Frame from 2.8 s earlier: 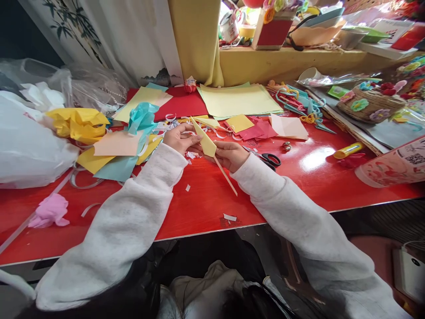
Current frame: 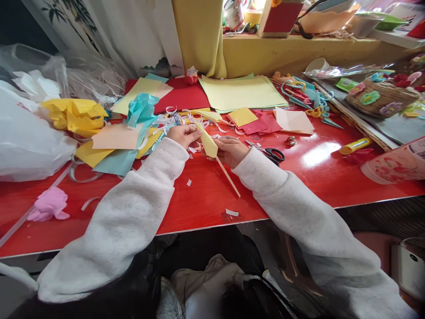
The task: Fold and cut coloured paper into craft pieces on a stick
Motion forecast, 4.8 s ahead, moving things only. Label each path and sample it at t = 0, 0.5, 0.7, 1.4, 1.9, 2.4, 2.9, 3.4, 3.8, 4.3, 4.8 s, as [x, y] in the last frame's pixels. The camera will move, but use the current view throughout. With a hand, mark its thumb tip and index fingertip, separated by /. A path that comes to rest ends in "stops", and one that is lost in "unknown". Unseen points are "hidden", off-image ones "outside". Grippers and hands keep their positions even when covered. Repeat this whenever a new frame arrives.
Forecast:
left hand: [205, 131]/[202, 134] [205, 132]/[201, 136] [205, 133]/[201, 136] [210, 129]/[204, 138] [210, 131]/[204, 137] [205, 125]/[206, 132] [205, 118]/[201, 128] [213, 130]/[205, 138] [216, 133]/[204, 143] [216, 142]/[207, 145] [210, 131]/[205, 136]
right hand: [215, 141]/[207, 141] [213, 142]/[206, 140] [213, 142]/[206, 140] [212, 139]/[205, 142] [205, 154]/[206, 151] [208, 145]/[204, 150] [210, 135]/[200, 146] [208, 140]/[206, 149] [207, 142]/[206, 150] [205, 150]/[207, 154] [203, 152]/[204, 156]

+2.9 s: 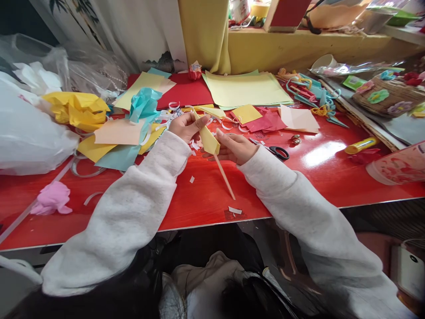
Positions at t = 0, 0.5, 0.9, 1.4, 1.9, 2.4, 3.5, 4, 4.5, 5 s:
yellow folded paper spearhead on a stick: [211, 144] [210, 142] [210, 139] [212, 137] [209, 147] [213, 152] [209, 138] [207, 133] [199, 121] [197, 120]
left hand: [210, 114]/[205, 124] [217, 127]/[209, 134] [220, 130]/[208, 140] [220, 139]/[210, 142] [215, 127]/[209, 132] [215, 125]/[211, 131] [213, 127]/[205, 140] [207, 115]/[201, 120] [213, 121]/[204, 133] [212, 125]/[202, 134]
right hand: [214, 132]/[204, 143] [212, 136]/[210, 145] [211, 139]/[210, 147] [209, 146]/[210, 151] [207, 148]/[207, 153] [206, 147]/[207, 154] [209, 138]/[212, 143] [213, 133]/[208, 144] [205, 149]/[205, 152] [208, 145]/[210, 150]

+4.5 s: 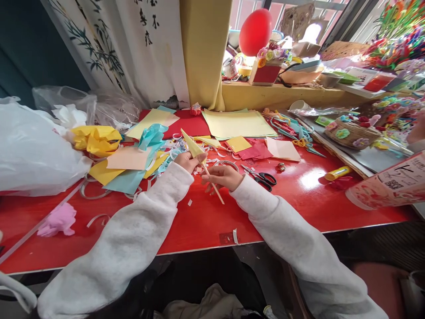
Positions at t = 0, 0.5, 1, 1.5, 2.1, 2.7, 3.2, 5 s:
yellow folded paper spearhead on a stick: [199, 153] [197, 152] [198, 150] [196, 152] [198, 155] [204, 169] [204, 169] [205, 166]
left hand: [210, 154]/[203, 161] [209, 156]/[201, 163] [209, 154]/[202, 160] [203, 150]/[200, 149] [202, 150]/[199, 150] [204, 152]/[201, 156] [201, 152]/[196, 157] unknown
right hand: [203, 176]/[203, 177] [206, 172]/[207, 176] [210, 169]/[209, 171] [206, 172]/[208, 171] [208, 173]/[212, 176] [205, 171]/[210, 176] [203, 174]/[207, 180] [208, 166]/[212, 169]

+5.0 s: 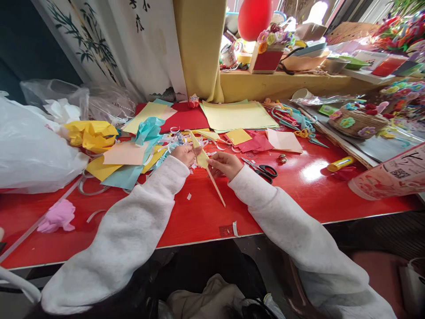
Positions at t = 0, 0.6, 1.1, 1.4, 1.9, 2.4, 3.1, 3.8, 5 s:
yellow folded paper spearhead on a stick: [203, 159] [205, 148] [201, 147] [200, 145] [196, 135] [191, 128] [217, 128] [212, 132] [229, 127]
right hand: [206, 159]/[211, 162] [208, 160]/[211, 160] [207, 158]/[207, 164] [203, 162]/[205, 169] [204, 161]/[205, 168] [204, 162]/[206, 169] [211, 156]/[206, 151] [212, 157]/[206, 150] [214, 155]/[215, 162]

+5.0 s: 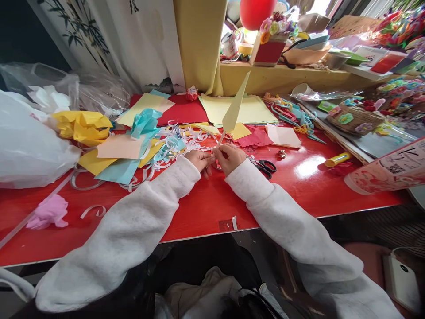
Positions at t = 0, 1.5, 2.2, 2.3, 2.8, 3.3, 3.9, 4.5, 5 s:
yellow folded paper spearhead on a stick: [230, 120] [217, 120] [206, 133] [193, 91] [199, 92] [215, 102] [223, 107] [229, 110] [233, 112]
yellow folded paper spearhead on a stick: [212, 130] [212, 130] [212, 130] [211, 128] [252, 97] hidden hidden hidden hidden
left hand: [219, 158]/[214, 167] [212, 156]/[208, 158] [197, 139]/[198, 140] [183, 126]/[186, 129] [184, 125]/[187, 128] [194, 134]/[196, 135] [209, 152]/[211, 150] [210, 145]/[214, 146] [211, 146]/[217, 147]
right hand: [214, 149]/[215, 157] [213, 147]/[216, 163] [224, 136]/[222, 137] [225, 136]/[225, 131] [268, 118]/[269, 118] [304, 109]/[311, 100] [210, 138]/[208, 142] [213, 139]/[208, 140] [214, 139]/[214, 143]

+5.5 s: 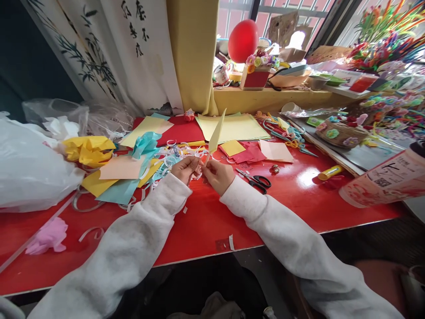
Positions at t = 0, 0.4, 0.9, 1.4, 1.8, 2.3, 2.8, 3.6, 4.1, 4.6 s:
left hand: [199, 160]/[201, 164] [199, 157]/[202, 158] [209, 170]/[211, 163] [202, 163]/[203, 167] [203, 164]/[203, 170] [200, 160]/[203, 170] [204, 162]/[204, 160] [205, 164]/[203, 163] [204, 165]/[204, 166] [206, 167]/[203, 167]
right hand: [202, 168]/[202, 172] [205, 167]/[207, 171] [210, 160]/[212, 164] [205, 162]/[207, 171] [206, 164]/[209, 173] [208, 164]/[212, 173] [207, 163]/[204, 163] [206, 164]/[202, 164] [205, 167]/[200, 170] [205, 169]/[204, 175]

